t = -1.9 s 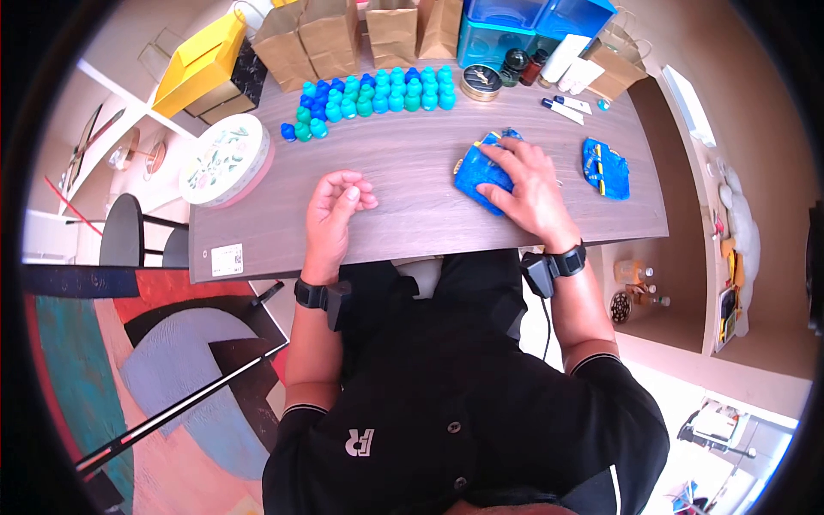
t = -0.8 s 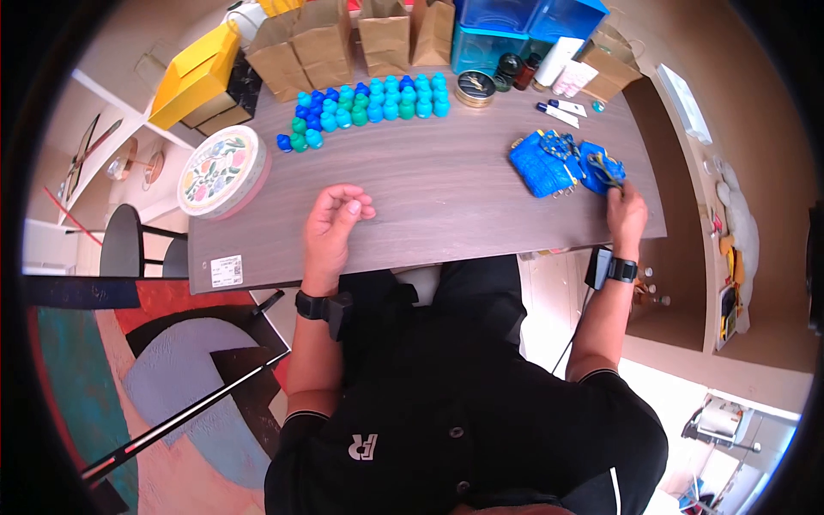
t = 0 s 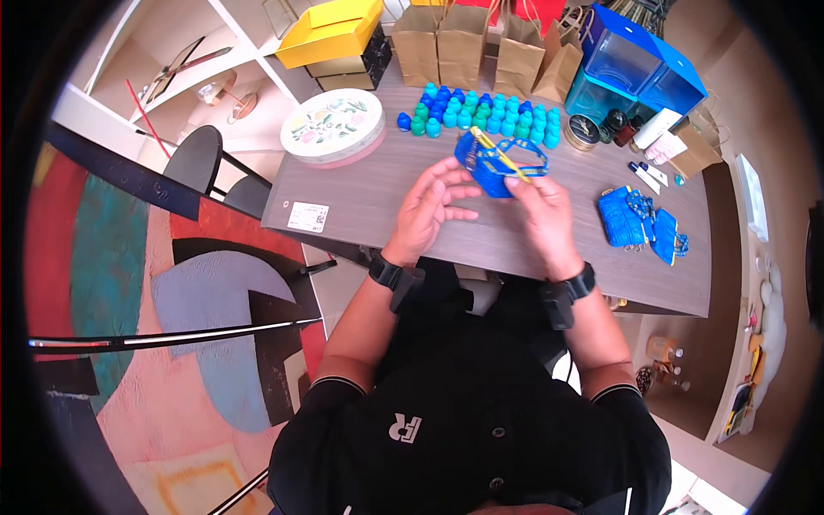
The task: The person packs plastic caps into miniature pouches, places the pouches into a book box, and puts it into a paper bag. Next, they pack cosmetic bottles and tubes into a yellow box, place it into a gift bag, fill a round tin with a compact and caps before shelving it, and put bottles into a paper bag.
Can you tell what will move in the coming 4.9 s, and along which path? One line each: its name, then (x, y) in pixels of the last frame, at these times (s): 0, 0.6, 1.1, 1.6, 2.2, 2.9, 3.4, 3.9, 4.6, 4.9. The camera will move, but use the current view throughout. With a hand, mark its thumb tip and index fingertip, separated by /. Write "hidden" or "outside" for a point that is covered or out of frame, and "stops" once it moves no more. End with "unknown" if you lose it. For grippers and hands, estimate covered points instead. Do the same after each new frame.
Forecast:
blue miniature pouch with yellow zipper: (491, 164) (451, 188) (455, 197) (452, 201) (401, 187) (401, 188) (397, 185) (388, 187) stops
turquoise plastic cap: (433, 126) (433, 126) (433, 126) (433, 126) (433, 126) (450, 110) (425, 186) (425, 185) (419, 190) (418, 189)
left hand: (437, 179)/(458, 160) (412, 173)/(433, 162) (418, 176)/(437, 166) (422, 178)/(442, 171) (368, 172)/(386, 164) (364, 176)/(385, 164) (369, 175)/(391, 168) (365, 175)/(388, 167) (359, 173)/(387, 165) (357, 173)/(389, 165)
right hand: (514, 180)/(505, 169) (495, 189)/(496, 166) (498, 199)/(482, 192) (472, 214)/(466, 186) (445, 135)/(441, 119) (457, 117)/(458, 103) (435, 189)/(426, 175) (432, 195)/(424, 183) (423, 124)/(418, 113) (420, 126)/(416, 121)

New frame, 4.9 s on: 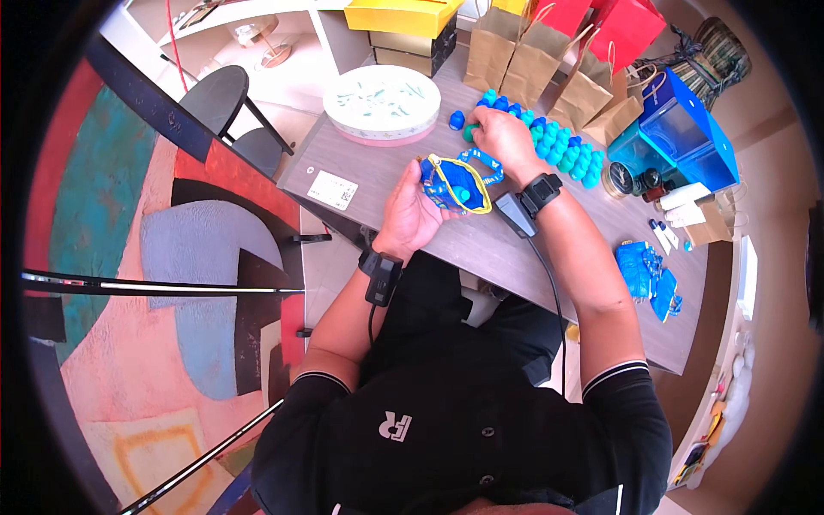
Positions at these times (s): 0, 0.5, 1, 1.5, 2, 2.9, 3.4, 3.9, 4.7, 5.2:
blue miniature pouch with yellow zipper: (455, 185) (454, 185) (444, 187) (448, 185) (448, 185) (434, 183) (448, 184) (450, 184) (456, 194) (449, 183)
green plastic cap: (470, 131) (485, 169) (464, 181) (448, 189) (446, 187) (444, 187) (442, 188) (445, 188) hidden hidden
dark blue plastic cap: (457, 120) (457, 120) (457, 120) (456, 120) (464, 120) (444, 152) (432, 172) (435, 173) hidden hidden
turquoise plastic cap: (590, 180) (590, 180) (590, 180) (590, 180) (590, 180) (590, 180) (590, 182) (591, 184) (480, 208) (457, 178)
left hand: (406, 161)/(442, 162) (412, 158)/(449, 159) (409, 160)/(442, 159) (403, 161)/(436, 158) (403, 161)/(437, 160) (409, 158)/(447, 157) (407, 160)/(447, 162) (409, 161)/(447, 162) (423, 165)/(448, 163) (407, 158)/(451, 157)
right hand: (475, 131)/(472, 123) (505, 174)/(507, 154) (459, 187)/(458, 176) (463, 123)/(460, 109) (471, 121)/(472, 113) (447, 174)/(447, 167) (576, 158)/(582, 148) (598, 184)/(600, 176) (491, 204)/(492, 190) (486, 203)/(493, 175)

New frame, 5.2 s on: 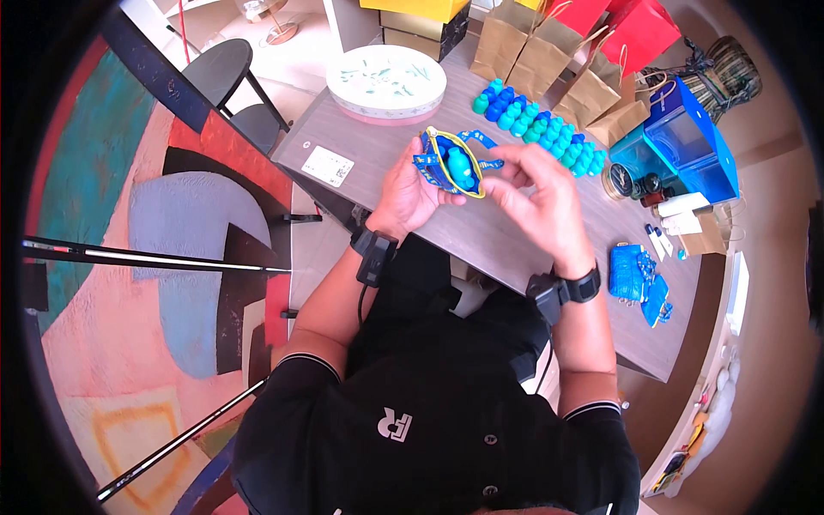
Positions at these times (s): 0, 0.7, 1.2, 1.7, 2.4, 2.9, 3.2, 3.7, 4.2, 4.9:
blue miniature pouch with yellow zipper: (449, 165) (468, 183) (474, 191) (470, 194) (467, 201) (471, 203) (475, 206) (468, 203) (466, 201) (483, 206)
left hand: (409, 137)/(453, 140) (445, 161)/(452, 147) (455, 163)/(458, 157) (464, 167)/(470, 167) (461, 166)/(470, 170) (471, 175)/(475, 174) (471, 174)/(474, 174) (459, 166)/(470, 170) (460, 167)/(473, 170) (470, 177)/(477, 173)
right hand: (487, 188)/(497, 159) (504, 190)/(501, 169) (515, 187)/(524, 168) (477, 186)/(475, 161) (478, 179)/(475, 170) (489, 170)/(488, 164) (489, 188)/(476, 170) (489, 199)/(470, 180) (480, 192)/(480, 183) (500, 170)/(502, 166)

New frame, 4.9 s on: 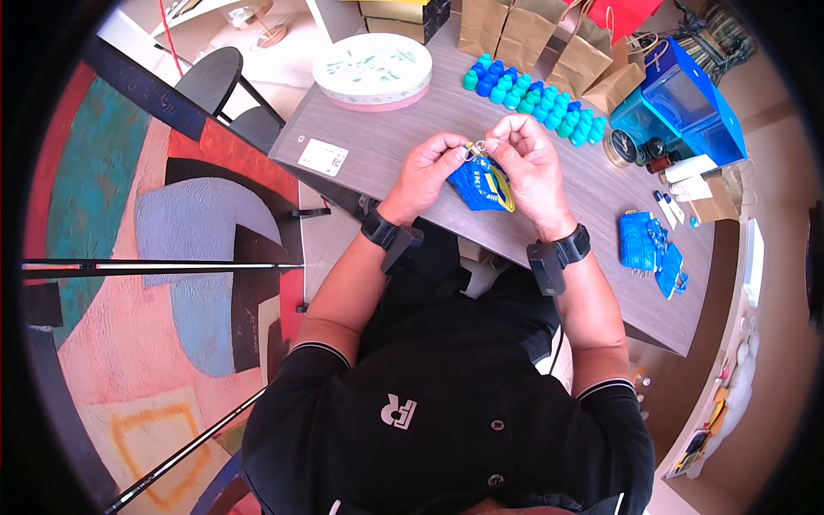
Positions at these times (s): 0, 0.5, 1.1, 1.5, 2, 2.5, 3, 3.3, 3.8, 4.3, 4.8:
blue miniature pouch with yellow zipper: (480, 182) (477, 171) (482, 168) (546, 183) (663, 241) (628, 235) stops
blue miniature pouch with yellow zipper: (669, 270) (669, 270) (669, 270) (669, 270) (669, 270) (669, 270) (671, 269) (682, 283) (586, 215) (522, 199) (526, 212)
left hand: (462, 152)/(470, 148) (450, 144)/(458, 140) (450, 142)/(458, 136) (467, 156)/(476, 147) stops
right hand: (489, 141)/(491, 137) (506, 161)/(502, 153) (493, 197)/(509, 175) (553, 204)/(565, 204) (675, 259)/(668, 266) (659, 257)/(661, 268) (668, 278)/(678, 291) (698, 291)/(699, 300) (615, 226)/(625, 226) (557, 228)/(565, 214) (532, 226)/(534, 209)

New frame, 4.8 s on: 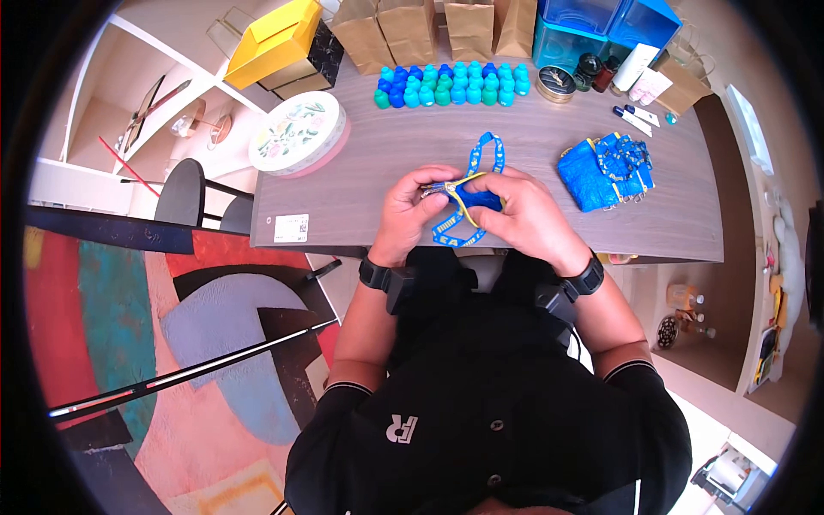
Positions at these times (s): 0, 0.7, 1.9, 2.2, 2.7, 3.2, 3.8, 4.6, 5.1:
blue miniature pouch with yellow zipper: (471, 200) (456, 175) (448, 183) (454, 181) (449, 183) (451, 183) (450, 182) (448, 187) (438, 192)
turquoise plastic cap: (506, 98) (520, 91) (470, 184) (472, 185) (473, 187) hidden hidden hidden hidden
green plastic cap: (489, 97) (489, 97) (489, 97) (489, 97) (490, 98) (456, 175) hidden hidden hidden
turquoise plastic cap: (474, 97) (474, 97) (474, 97) (474, 97) (474, 97) (474, 97) (474, 97) (469, 99) (439, 173)
left hand: (445, 196)/(450, 178) (411, 175)/(423, 161) (413, 177)/(420, 165) (410, 174)/(418, 163) stops
right hand: (474, 213)/(473, 195) (517, 102)/(515, 86) (482, 186)/(477, 172) (483, 175)/(477, 164) (494, 97)/(491, 83) (477, 177)/(468, 160) (466, 154)/(460, 141) (485, 105)/(482, 88) (450, 184)/(437, 169)

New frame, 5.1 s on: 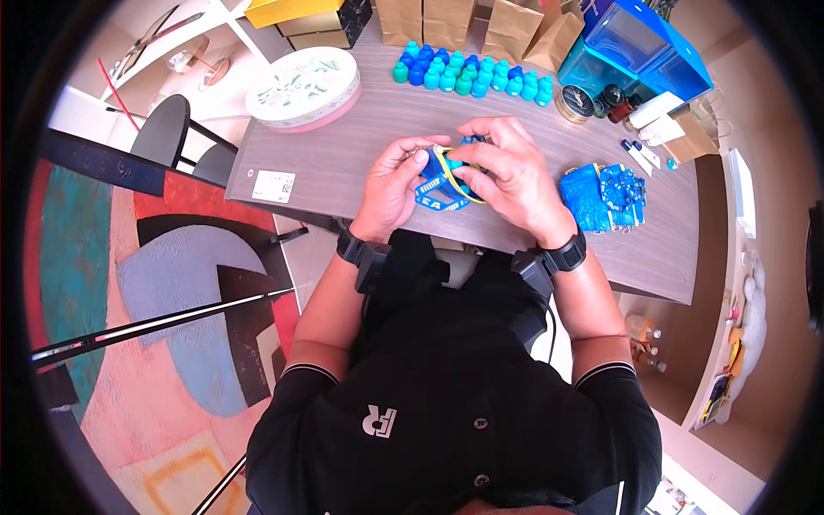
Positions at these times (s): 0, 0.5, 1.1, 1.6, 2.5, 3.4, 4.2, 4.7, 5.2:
light blue plastic cap: (479, 90) (479, 90) (479, 90) (479, 90) (482, 115) (440, 168) hidden hidden hidden
left hand: (420, 152)/(431, 145) (421, 152)/(432, 143) (424, 155)/(437, 144) (415, 152)/(426, 140) (414, 149)/(426, 140) (402, 146)/(411, 134) (421, 161)/(425, 147) (431, 163)/(435, 147) (432, 165)/(430, 133)
right hand: (463, 175)/(457, 157) (477, 174)/(481, 157) (456, 178)/(460, 168) (452, 165)/(454, 159) (498, 110)/(496, 103) (447, 208)/(463, 147) (467, 182)/(460, 145) (438, 170)/(423, 150) (438, 157)/(435, 148)

